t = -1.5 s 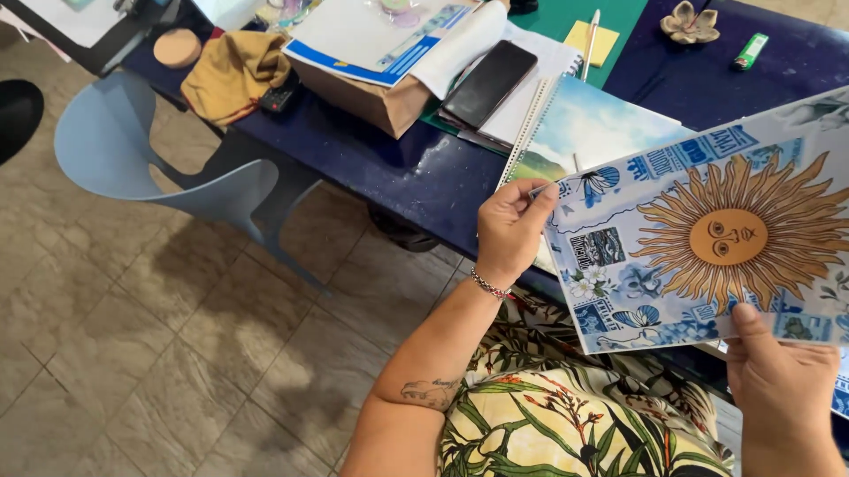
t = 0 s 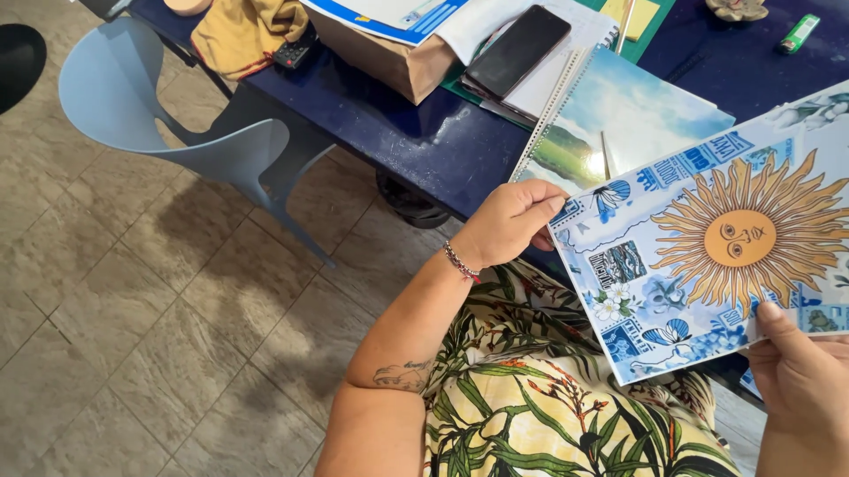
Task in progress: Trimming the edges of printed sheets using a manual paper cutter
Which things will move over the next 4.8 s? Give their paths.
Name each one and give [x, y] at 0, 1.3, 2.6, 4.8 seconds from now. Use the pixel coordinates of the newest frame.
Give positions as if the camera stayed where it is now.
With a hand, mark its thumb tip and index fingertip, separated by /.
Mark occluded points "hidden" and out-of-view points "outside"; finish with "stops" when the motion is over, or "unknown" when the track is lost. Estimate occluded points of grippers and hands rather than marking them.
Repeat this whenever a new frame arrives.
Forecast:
Argentina sun printed sheet: [734, 235] [528, 86] stops
landscape-cover notebook: [617, 133] [617, 133] [617, 133] [843, 292]
black-handled scissors: [606, 159] [606, 159] [509, 75] [488, 96]
blue patterned paper strip: hidden outside [779, 291] hidden
blue patterned paper strip: hidden [836, 280] [798, 276] hidden
left hand: [561, 203]/[576, 208] [573, 193]/[565, 160] [459, 81]/[475, 62] [701, 284]/[686, 269]
right hand: [774, 305]/[802, 277] [692, 401]/[757, 319] [769, 384]/[764, 355] outside

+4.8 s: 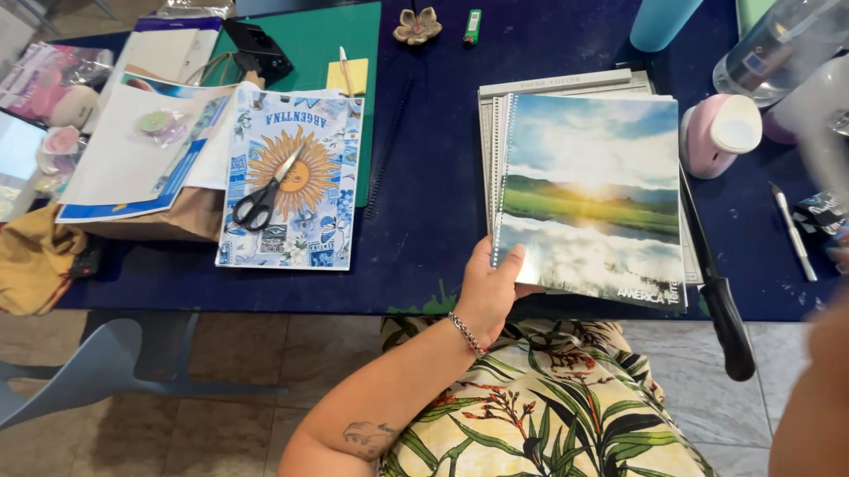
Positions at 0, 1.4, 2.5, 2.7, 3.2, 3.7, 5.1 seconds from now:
Argentina sun printed sheet: [292, 179] [292, 179] [292, 179] [292, 179] [287, 180] [318, 184] [343, 132]
landscape-cover notebook: [590, 196] [571, 198] stops
black-handled scissors: [267, 193] [267, 193] [267, 193] [267, 193] [270, 199] [301, 207] [255, 230]
blue patterned paper strip: hidden [505, 219] [409, 251] stops
blue patterned paper strip: hidden [536, 210] [494, 210] stops
left hand: [510, 246]/[501, 236] [465, 281]/[466, 260] [312, 286]/[328, 233] [295, 273]/[315, 241] [296, 255]/[295, 244] [341, 261]/[335, 252] [317, 228]/[290, 196]
right hand: [810, 267]/[825, 239] [533, 298]/[538, 219] [530, 287]/[502, 209] [523, 280]/[496, 216] [500, 276]/[469, 237] [369, 194]/[394, 163] [405, 137]/[404, 126]

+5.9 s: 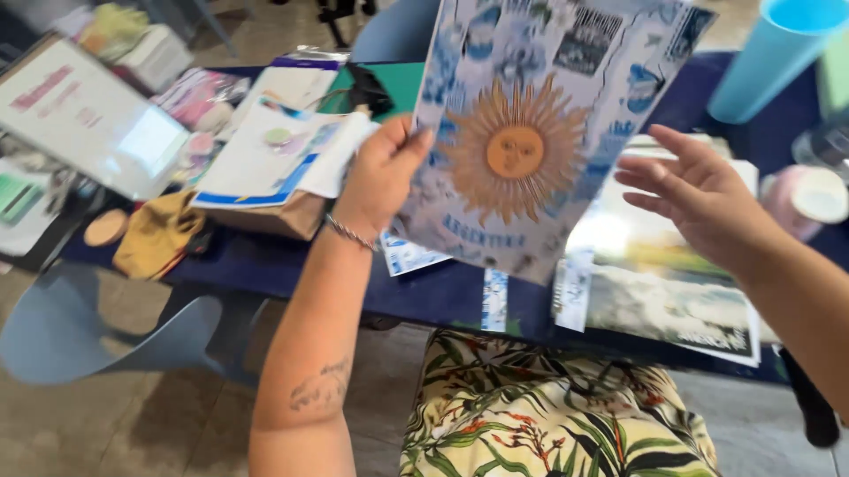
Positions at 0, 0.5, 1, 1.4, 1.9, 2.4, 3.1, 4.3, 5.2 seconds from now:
Argentina sun printed sheet: [520, 143] [618, 223] [610, 254] [635, 186] [653, 203] [633, 209] [634, 198] [654, 196] [671, 237]
left hand: [428, 136]/[437, 134] [530, 225]/[544, 220] [527, 241]/[540, 238] [431, 216]/[516, 220] [536, 259]/[506, 266] [521, 264]/[493, 275] [535, 275]/[536, 268] [540, 281]/[521, 247] [583, 315]/[582, 305]
right hand: [654, 171]/[650, 129] [751, 154]/[750, 155] [745, 172]/[747, 163] [834, 167]/[828, 175] outside/[848, 238] [842, 245]/[825, 249] [756, 241]/[756, 223] [719, 250]/[732, 204] [754, 263]/[759, 232]

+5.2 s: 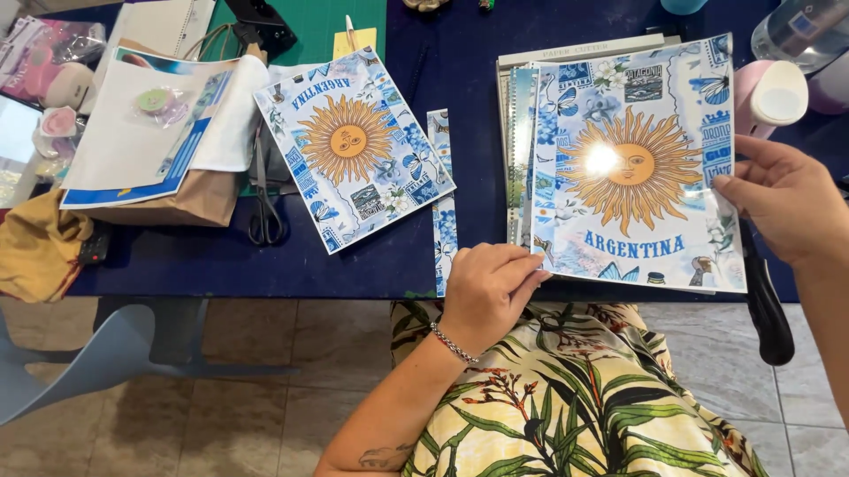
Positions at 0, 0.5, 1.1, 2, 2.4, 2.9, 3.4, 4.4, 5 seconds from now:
Argentina sun printed sheet: [633, 164] [628, 174] [618, 174] [617, 175] [616, 174] [612, 172] stops
left hand: [546, 272]/[544, 261] [545, 274]/[542, 268] [554, 290]/[546, 248] [535, 282]/[537, 237] [532, 281]/[536, 241] [534, 282]/[536, 244] [536, 281]/[534, 240] [533, 280]/[530, 236] [523, 281]/[533, 247]
right hand: [717, 179]/[722, 142] [707, 185]/[720, 146] [704, 184]/[712, 149] [697, 184]/[704, 153] [692, 187]/[701, 154] [681, 190]/[694, 159] [680, 195]/[688, 163] [687, 191]/[692, 163] [667, 196]/[669, 169]

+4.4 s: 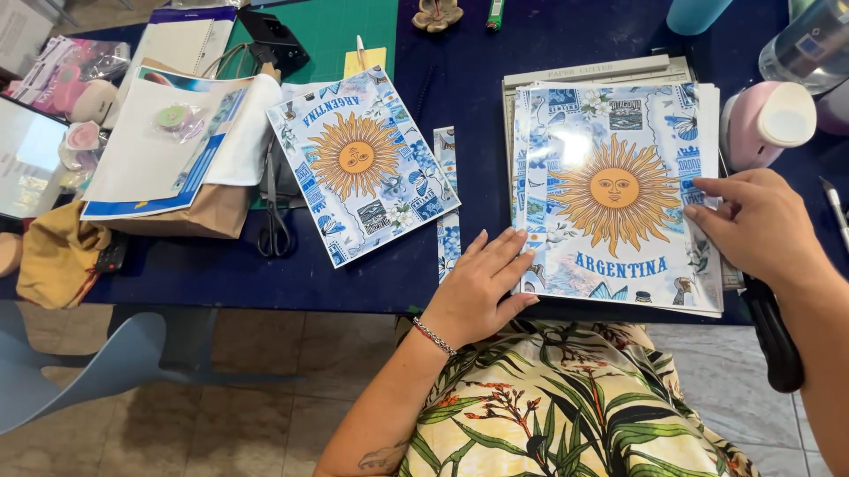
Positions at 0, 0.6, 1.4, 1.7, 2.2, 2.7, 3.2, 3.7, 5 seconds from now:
Argentina sun printed sheet: [616, 193] [613, 191] [609, 188] [610, 188] [618, 185] [628, 167] [621, 174] [609, 178] [626, 195]
landscape-cover notebook: hidden hidden hidden hidden hidden [609, 240] [486, 194] [389, 212] [399, 205]
blue patterned paper strip: [536, 188] hidden hidden hidden hidden [532, 189] [429, 187] [317, 211] [340, 217]
black-handled paper cutter blade arm: [759, 291] [759, 291] [759, 291] [759, 291] [759, 291] [759, 291] [759, 291] [759, 291] outside
left hand: [535, 299]/[533, 253] [526, 299]/[536, 265] [522, 294]/[532, 258] [523, 278]/[513, 227] [509, 240]/[501, 209] [535, 217]/[540, 225] [430, 249]/[428, 215] [327, 268]/[322, 238] [688, 203]/[682, 96]
right hand: [694, 210]/[699, 182] [673, 214]/[675, 188] [668, 210]/[672, 182] [643, 316]/[647, 238] [672, 298]/[643, 251] [717, 267]/[698, 230] [720, 269]/[677, 233] [689, 272]/[662, 234] outside

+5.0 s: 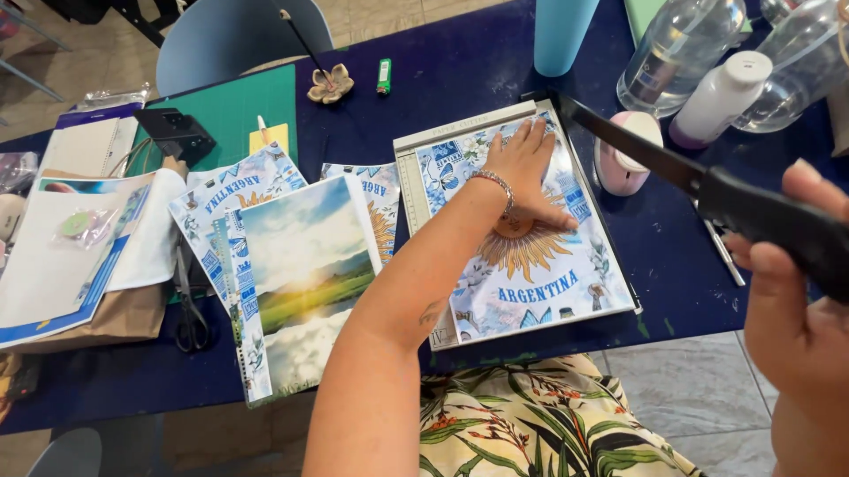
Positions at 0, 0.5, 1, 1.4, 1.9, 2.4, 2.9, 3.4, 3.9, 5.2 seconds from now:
black-handled paper cutter blade arm: [703, 179] [703, 150] [702, 157] [704, 163] [703, 167] [689, 173] [683, 215] [683, 225] [687, 229] [667, 266]
right hand: [768, 242]/[803, 180] [771, 214]/[784, 175] [786, 231]/[777, 217] [790, 229]/[805, 182] [784, 234]/[809, 180] [764, 237]/[787, 178] [735, 304]/[784, 283] [730, 315]/[780, 295] [733, 313]/[775, 293] [696, 357]/[727, 334]

